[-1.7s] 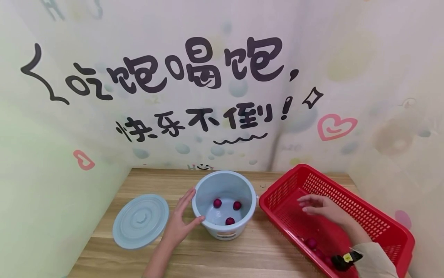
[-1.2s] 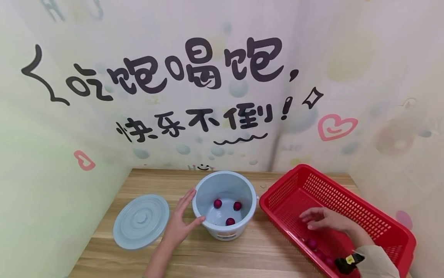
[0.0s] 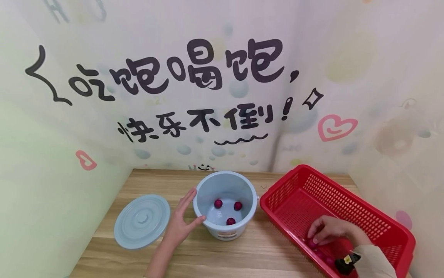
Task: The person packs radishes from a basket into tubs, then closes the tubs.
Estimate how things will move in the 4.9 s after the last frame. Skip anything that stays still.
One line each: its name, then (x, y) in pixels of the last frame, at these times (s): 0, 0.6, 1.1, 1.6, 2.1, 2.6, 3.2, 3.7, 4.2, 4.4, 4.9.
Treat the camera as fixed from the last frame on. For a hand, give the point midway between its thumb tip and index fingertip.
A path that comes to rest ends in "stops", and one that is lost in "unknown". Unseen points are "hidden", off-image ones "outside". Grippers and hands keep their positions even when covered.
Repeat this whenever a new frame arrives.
red radish: (313, 243) (308, 227) (292, 211) (265, 203) (251, 197) (242, 214) stops
right hand: (310, 238) (308, 224) (293, 208) (266, 200) (253, 192) (257, 189) (277, 189) (291, 195) (297, 206) (297, 214) (298, 233)

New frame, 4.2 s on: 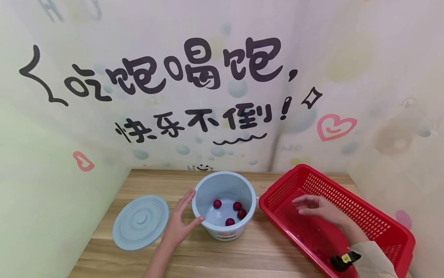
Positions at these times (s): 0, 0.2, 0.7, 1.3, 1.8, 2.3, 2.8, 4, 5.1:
red radish: hidden hidden hidden (305, 230) (299, 221) (287, 212) (275, 204) (231, 212) (231, 212)
right hand: (296, 206) (296, 214) (297, 233) (298, 231) (298, 219) (286, 210) (274, 202) (250, 195) (301, 208)

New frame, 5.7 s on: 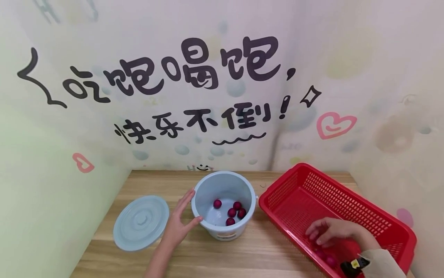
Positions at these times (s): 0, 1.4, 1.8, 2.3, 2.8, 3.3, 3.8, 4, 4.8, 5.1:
red radish: (320, 252) (309, 238) (313, 240) (313, 241) (298, 220) (255, 205) (207, 215) stops
right hand: (311, 236) (309, 233) (311, 241) (313, 240) (301, 217) (261, 202) (241, 200) (248, 201) (295, 201) (306, 208)

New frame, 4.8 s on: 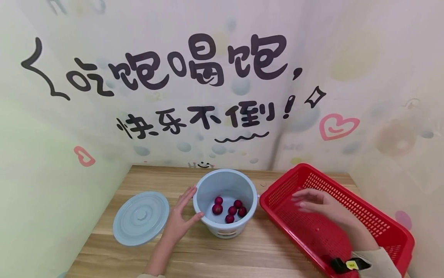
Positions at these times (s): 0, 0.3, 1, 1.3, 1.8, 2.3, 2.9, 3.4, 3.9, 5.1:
red radish: (327, 260) (327, 260) (327, 260) (327, 260) (326, 257) (320, 241) (296, 201) (257, 192) (227, 216) hidden
left hand: (200, 200) (200, 200) (200, 200) (200, 200) (200, 200) (200, 200) (200, 201) (199, 201) (200, 200) (186, 199)
right hand: (297, 200) (307, 208) unknown

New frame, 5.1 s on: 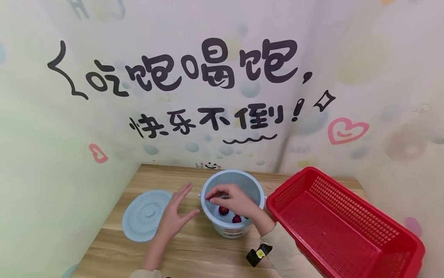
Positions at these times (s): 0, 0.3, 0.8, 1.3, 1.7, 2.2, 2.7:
light blue tub lid: (148, 215) (148, 215) (148, 215) (150, 214) (150, 214) (148, 215) (142, 195)
left hand: (195, 197) (175, 197) (144, 206) (131, 214) (129, 217) (121, 217) (106, 206)
right hand: (206, 199) (191, 202) (168, 215) (170, 221) (166, 220) (167, 220) (169, 208)

